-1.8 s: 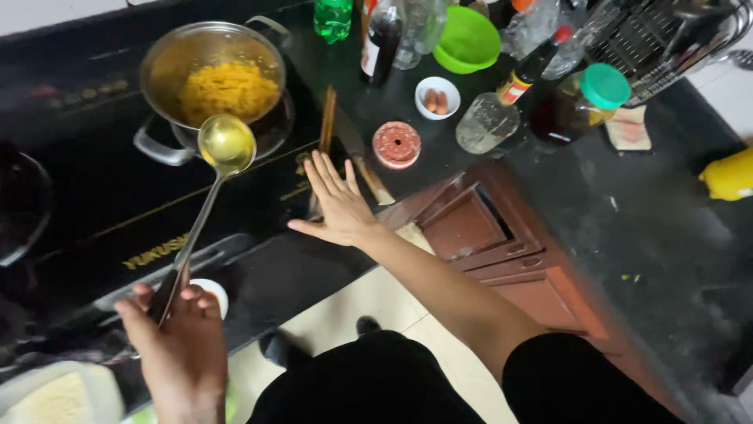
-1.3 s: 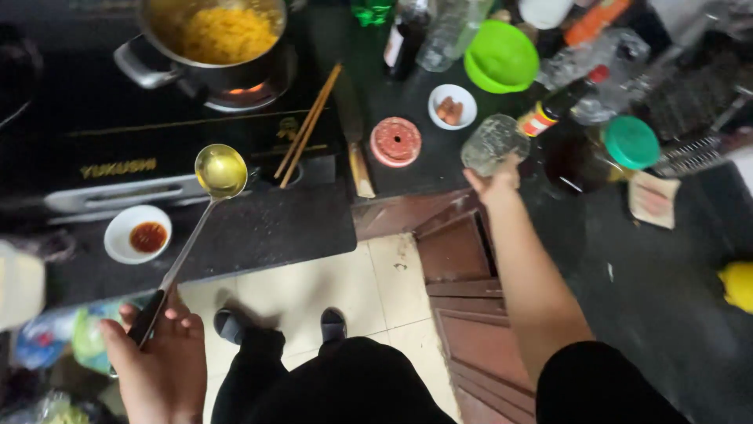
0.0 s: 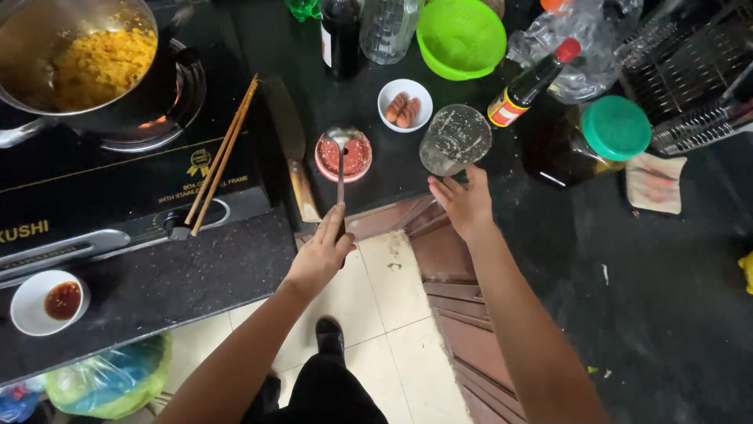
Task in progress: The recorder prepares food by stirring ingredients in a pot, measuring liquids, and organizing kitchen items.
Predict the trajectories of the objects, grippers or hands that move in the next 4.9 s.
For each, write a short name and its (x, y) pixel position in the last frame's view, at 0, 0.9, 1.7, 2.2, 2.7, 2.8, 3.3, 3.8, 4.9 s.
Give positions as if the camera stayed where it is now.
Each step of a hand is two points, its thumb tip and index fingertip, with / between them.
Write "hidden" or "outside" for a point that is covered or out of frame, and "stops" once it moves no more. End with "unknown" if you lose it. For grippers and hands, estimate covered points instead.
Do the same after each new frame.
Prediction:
metal ladle with black handle: (341, 183) (341, 153) hidden hidden hidden hidden hidden hidden hidden
clear chopper container: (455, 140) (445, 178) outside outside outside outside outside outside hidden
left hand: (355, 247)/(347, 235) (352, 254)/(359, 196) outside outside outside outside outside outside outside
right hand: (470, 165)/(455, 160) (461, 205)/(450, 196) outside outside outside outside outside outside outside

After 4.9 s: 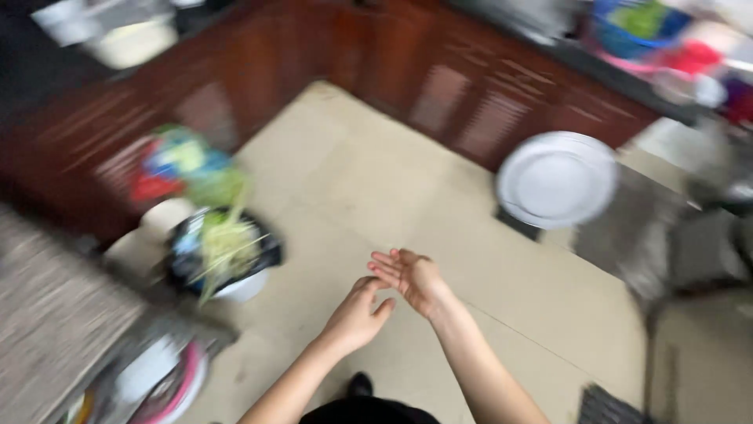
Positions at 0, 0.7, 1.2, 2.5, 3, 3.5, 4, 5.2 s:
red scoop with white handle: (692, 57) (692, 57) (692, 57) outside outside outside (713, 37) (689, 27)
left hand: (393, 303)/(387, 284) (490, 208)/(492, 195) (543, 112)/(546, 105) (571, 87)/(568, 86) (556, 61)/(555, 61) (545, 52)/(544, 52) (560, 63)/(559, 62) (569, 26)/(568, 26)
right hand: (403, 250)/(391, 256) (528, 197)/(521, 193) (585, 114)/(578, 114) (675, 92)/(677, 91) (628, 40)/(634, 36) (608, 36)/(614, 32) (683, 99)/(679, 99) (661, 60)/(662, 65)

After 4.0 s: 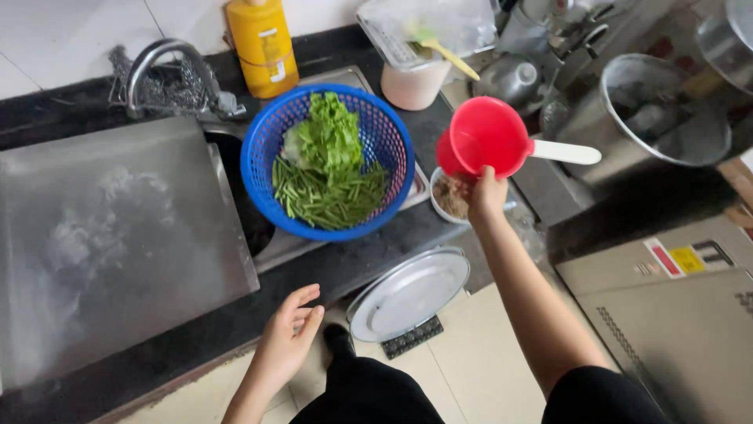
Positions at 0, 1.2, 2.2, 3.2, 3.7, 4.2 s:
red scoop with white handle: (486, 140) (437, 115) (382, 91) stops
left hand: (320, 310)/(314, 287) (272, 240)/(269, 224) outside outside outside outside
right hand: (485, 167)/(478, 161) (420, 129)/(424, 125) (233, 44)/(327, 0) outside outside outside

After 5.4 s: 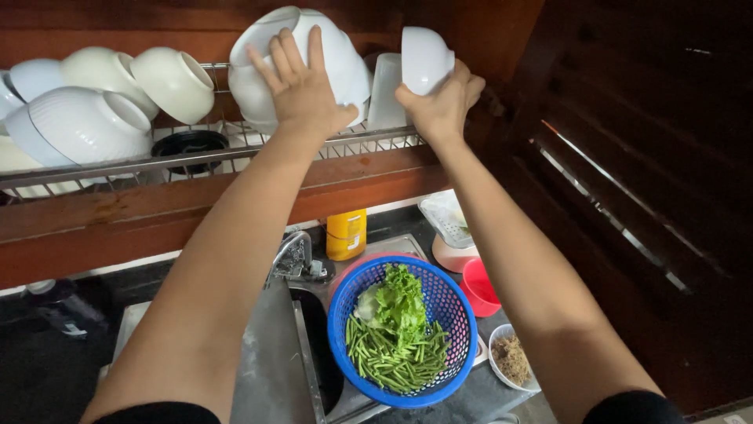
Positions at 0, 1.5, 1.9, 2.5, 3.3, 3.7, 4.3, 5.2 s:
translucent plastic cup: (386, 92) (237, 423) outside (267, 382) (258, 360) (259, 359) (252, 363) (249, 371)
faucet handle: (318, 270) (318, 270) (318, 270) (318, 270) (333, 300) (327, 306) (323, 302) (322, 301)
left hand: (353, 113)/(309, 27) outside/(246, 420) outside/(233, 423) (281, 416)/(237, 386) (265, 398)/(232, 364) (266, 391)/(232, 365) (268, 388)/(224, 373) (268, 396)/(221, 372)

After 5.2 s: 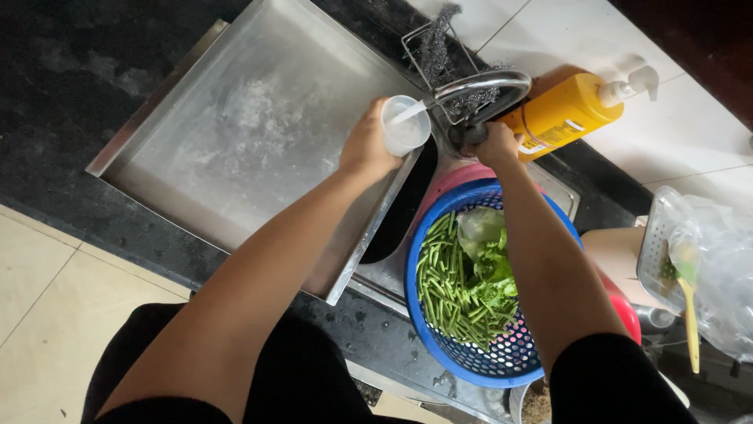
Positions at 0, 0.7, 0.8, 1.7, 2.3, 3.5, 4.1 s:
translucent plastic cup: (404, 125) (409, 129) (411, 130) outside hidden hidden hidden
left hand: (402, 160)/(388, 101) (405, 158)/(401, 104) (405, 160)/(400, 104) outside unknown
right hand: (462, 154)/(476, 136) (473, 148)/(471, 146) (473, 149)/(470, 147) (82, 389)/(95, 351) outside unknown

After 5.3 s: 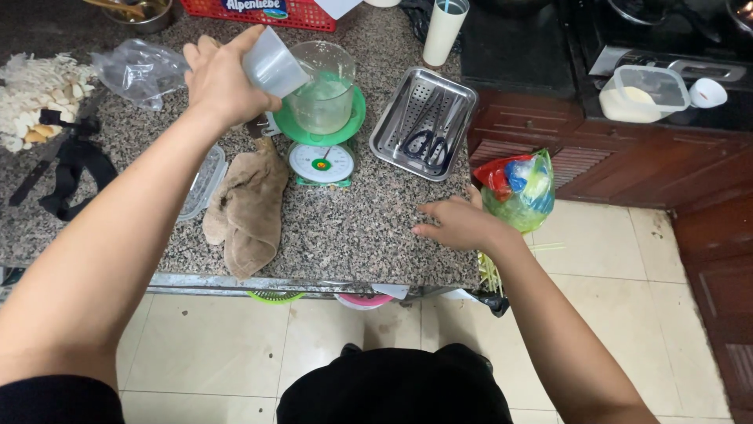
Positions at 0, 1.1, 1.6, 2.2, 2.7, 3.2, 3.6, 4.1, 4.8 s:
translucent plastic cup: (273, 65) (276, 35) (297, 49) (479, 251) outside outside outside outside outside
left hand: (278, 112)/(260, 28) (271, 37)/(303, 5) (276, 67)/(285, 15) (476, 284)/(482, 217) outside outside outside outside outside
right hand: (416, 231)/(419, 211) (417, 232)/(421, 209) (430, 258)/(435, 239) (469, 357)/(477, 342) outside outside outside outside outside

